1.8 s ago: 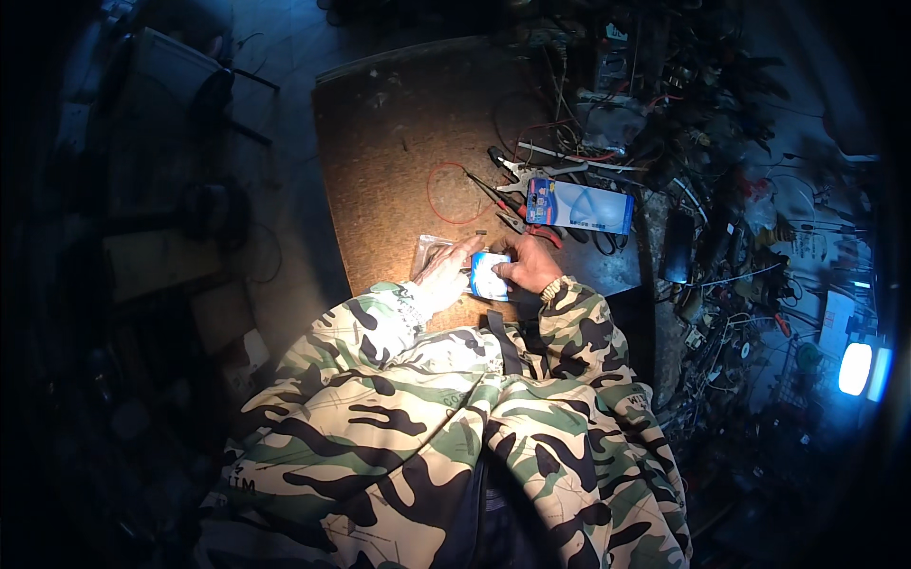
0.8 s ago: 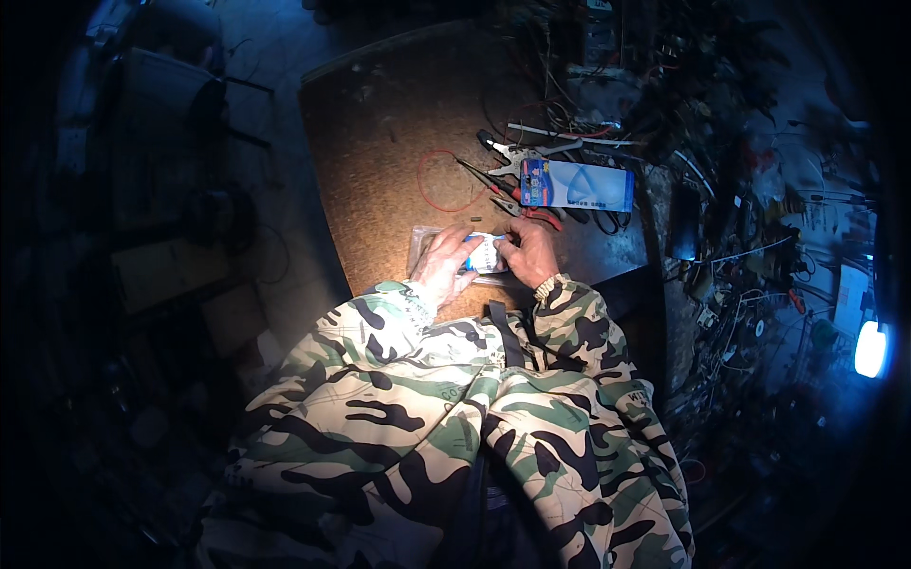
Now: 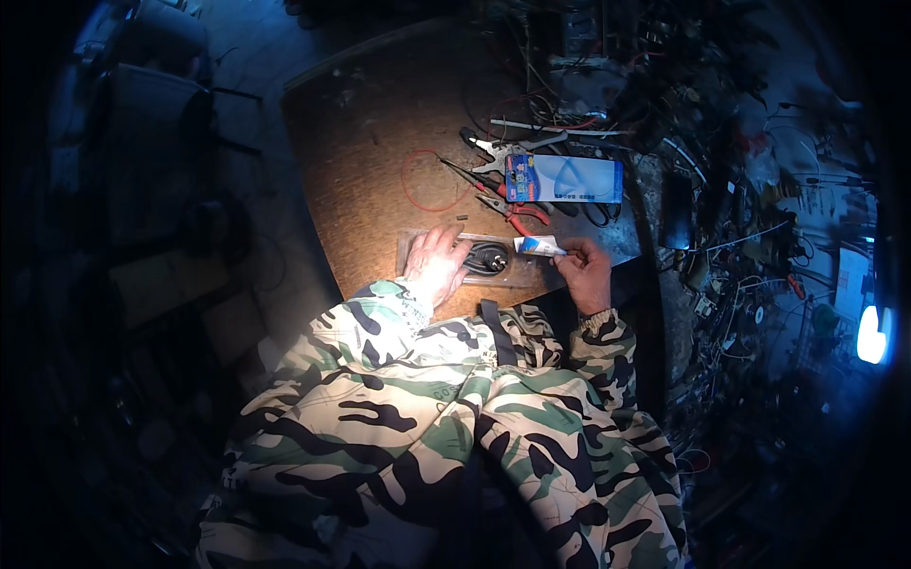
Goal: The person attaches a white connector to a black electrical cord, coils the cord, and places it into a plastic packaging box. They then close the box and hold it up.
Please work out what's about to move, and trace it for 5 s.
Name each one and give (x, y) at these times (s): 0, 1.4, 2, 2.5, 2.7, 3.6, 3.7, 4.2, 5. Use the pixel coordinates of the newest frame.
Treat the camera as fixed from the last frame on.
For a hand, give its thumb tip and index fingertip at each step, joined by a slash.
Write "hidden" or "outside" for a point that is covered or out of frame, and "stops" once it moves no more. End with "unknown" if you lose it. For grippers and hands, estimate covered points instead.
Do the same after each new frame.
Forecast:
right hand: (557, 255)/(559, 244) (509, 290)/(509, 276) (516, 280)/(519, 266) (517, 280)/(521, 266) (502, 284)/(515, 254) (490, 286)/(494, 266) (488, 287)/(494, 268) (489, 290)/(492, 274) (488, 289)/(499, 277)

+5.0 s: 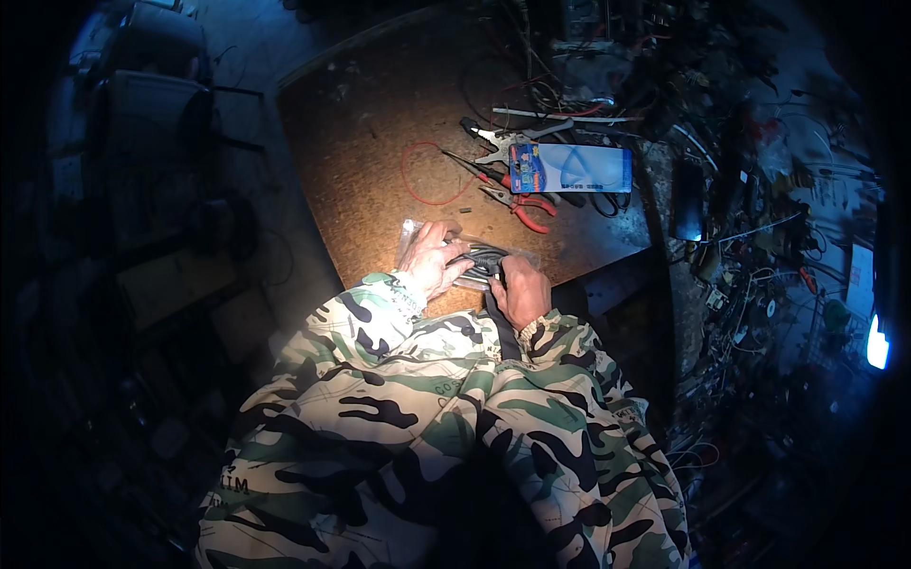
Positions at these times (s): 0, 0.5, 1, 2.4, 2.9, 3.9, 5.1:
right hand: (494, 281)/(505, 269) (495, 277)/(504, 260) (575, 234)/(581, 227) (507, 264)/(514, 255) (506, 269)/(510, 257) (508, 271)/(508, 245) (499, 270)/(510, 251)

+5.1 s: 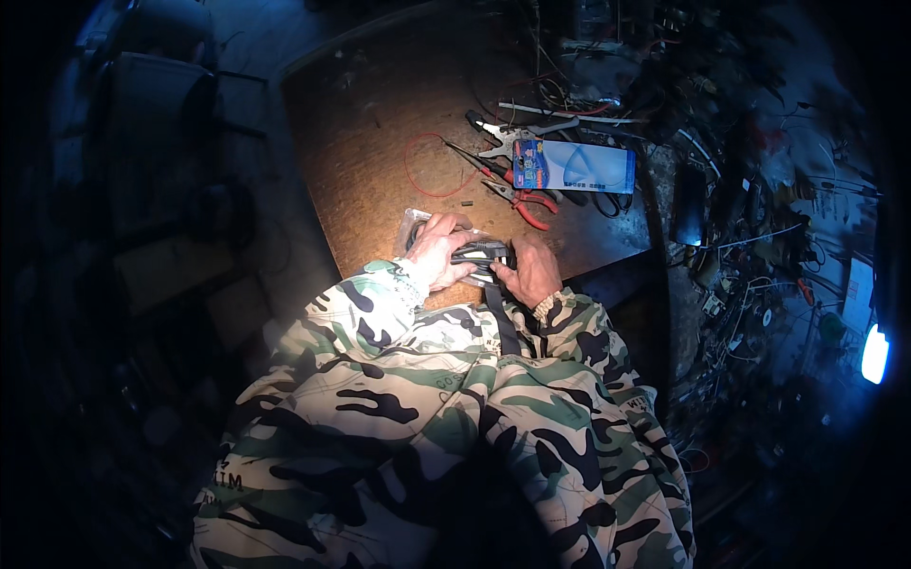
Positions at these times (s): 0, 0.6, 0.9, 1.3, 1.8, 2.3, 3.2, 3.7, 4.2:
left hand: (468, 265)/(479, 237) (462, 255)/(464, 239) (464, 254)/(462, 238) (460, 253)/(460, 235) (464, 251)/(462, 236) (466, 255)/(461, 234) (461, 257)/(469, 235) stops

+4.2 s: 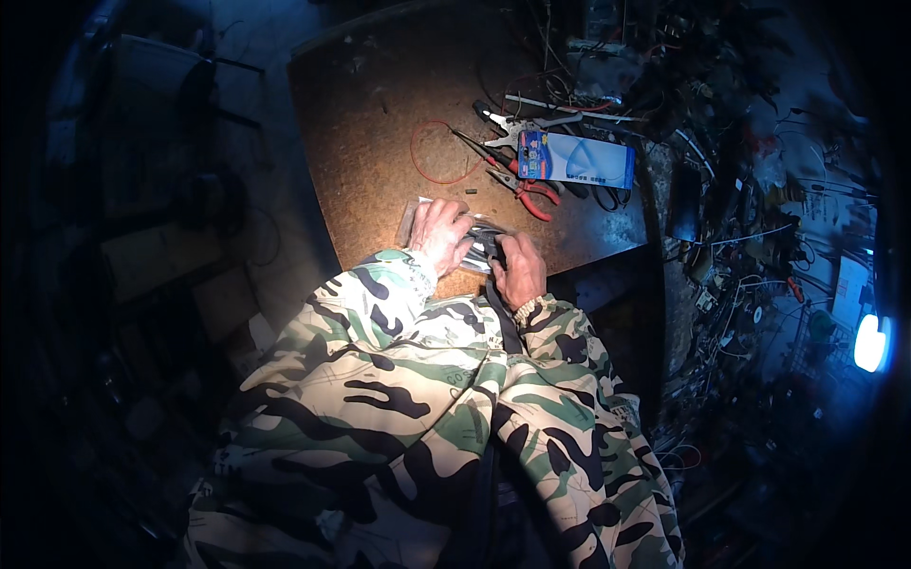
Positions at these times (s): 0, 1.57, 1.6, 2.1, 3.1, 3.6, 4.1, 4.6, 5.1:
left hand: (467, 244)/(472, 221) (471, 263)/(476, 250) (471, 264)/(476, 250) (468, 263)/(473, 251) (471, 258)/(470, 242) (471, 257)/(473, 240) (468, 252)/(474, 227) (472, 262)/(475, 227) (474, 255)/(464, 205)
right hand: (498, 262)/(500, 239) (502, 256)/(503, 234) (501, 258)/(502, 236) (501, 258)/(500, 237) (499, 265)/(499, 233) (497, 266)/(494, 242) (500, 260)/(496, 242) (578, 215)/(584, 203) (575, 187)/(574, 133)

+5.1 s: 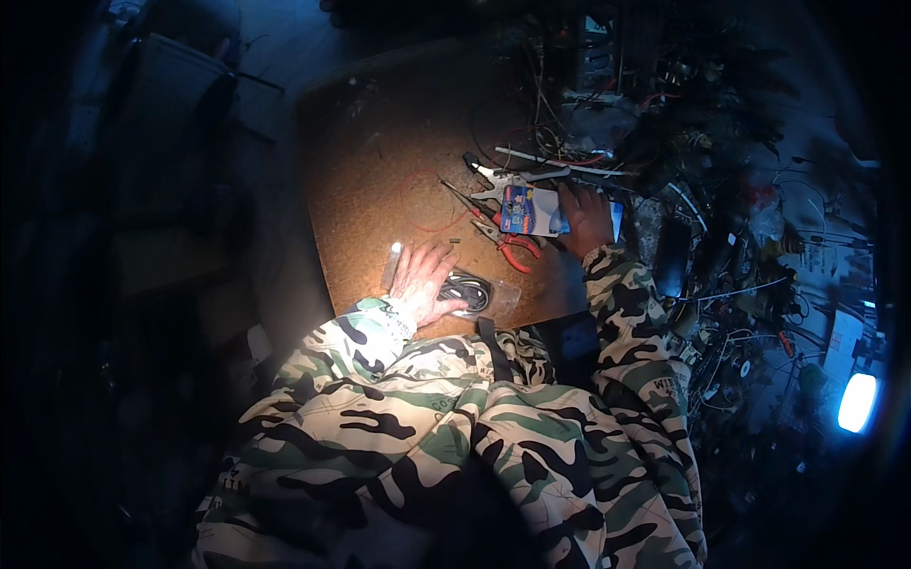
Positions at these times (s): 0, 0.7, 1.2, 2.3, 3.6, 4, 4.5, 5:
clear plastic blister tray: (451, 284) (457, 284) (455, 284) (428, 278) (448, 279) (437, 279) (449, 283) (450, 286)
coiled black power cord: (457, 289) (448, 280) (452, 281) (419, 275) (447, 280) (424, 268) (417, 265) (457, 283)
blue and white packaging backing card: (559, 215) (603, 286) (564, 300) (534, 313) (559, 313) (557, 311) (550, 310) (542, 306)
left hand: (460, 300)/(452, 253) (405, 258)/(403, 244) (458, 307)/(472, 286) (474, 301)/(476, 281) (460, 304)/(481, 290) (494, 284)/(506, 258) (492, 278)/(506, 263) (459, 301)/(463, 256)
right hand: (564, 237)/(565, 185) (614, 292)/(621, 279) (569, 308)/(578, 303) (526, 336)/(533, 298) (557, 319)/(563, 305) (556, 317)/(562, 303) (547, 315)/(555, 301) (543, 313)/(546, 299)

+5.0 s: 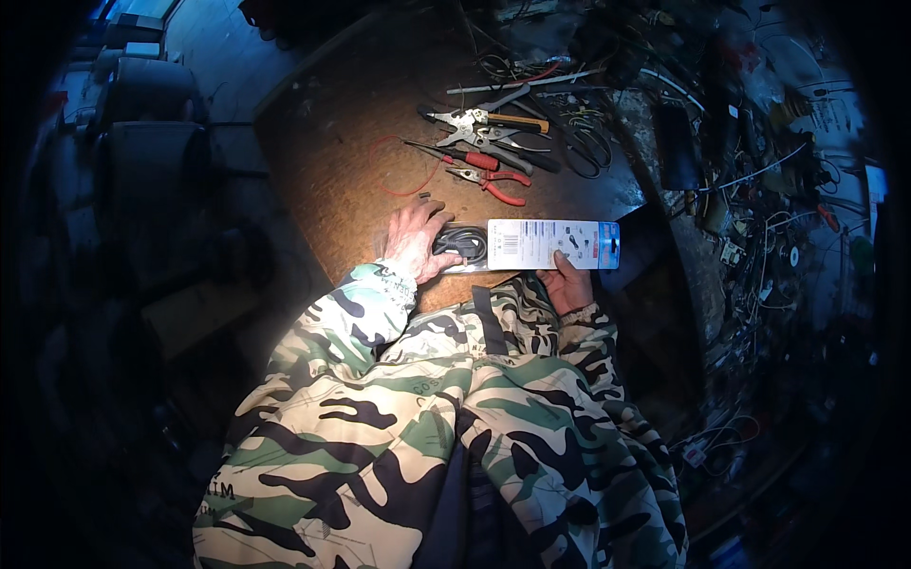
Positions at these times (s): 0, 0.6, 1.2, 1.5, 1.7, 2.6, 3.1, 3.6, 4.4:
coiled black power cord: (450, 243) (453, 243) (437, 246) stops
left hand: (458, 262)/(448, 214) (465, 262)/(454, 216) (452, 279)/(445, 263) (458, 275)/(459, 267) (462, 270)/(457, 267) (458, 275)/(462, 262) (465, 263)/(460, 263) stops
right hand: (557, 252)/(557, 238) (549, 252)/(544, 241) (547, 250)/(543, 244) (548, 249)/(544, 243) (547, 250)/(543, 243) (545, 248)/(539, 244) (544, 253)/(539, 246) (541, 253)/(536, 248) (537, 252)/(534, 250)

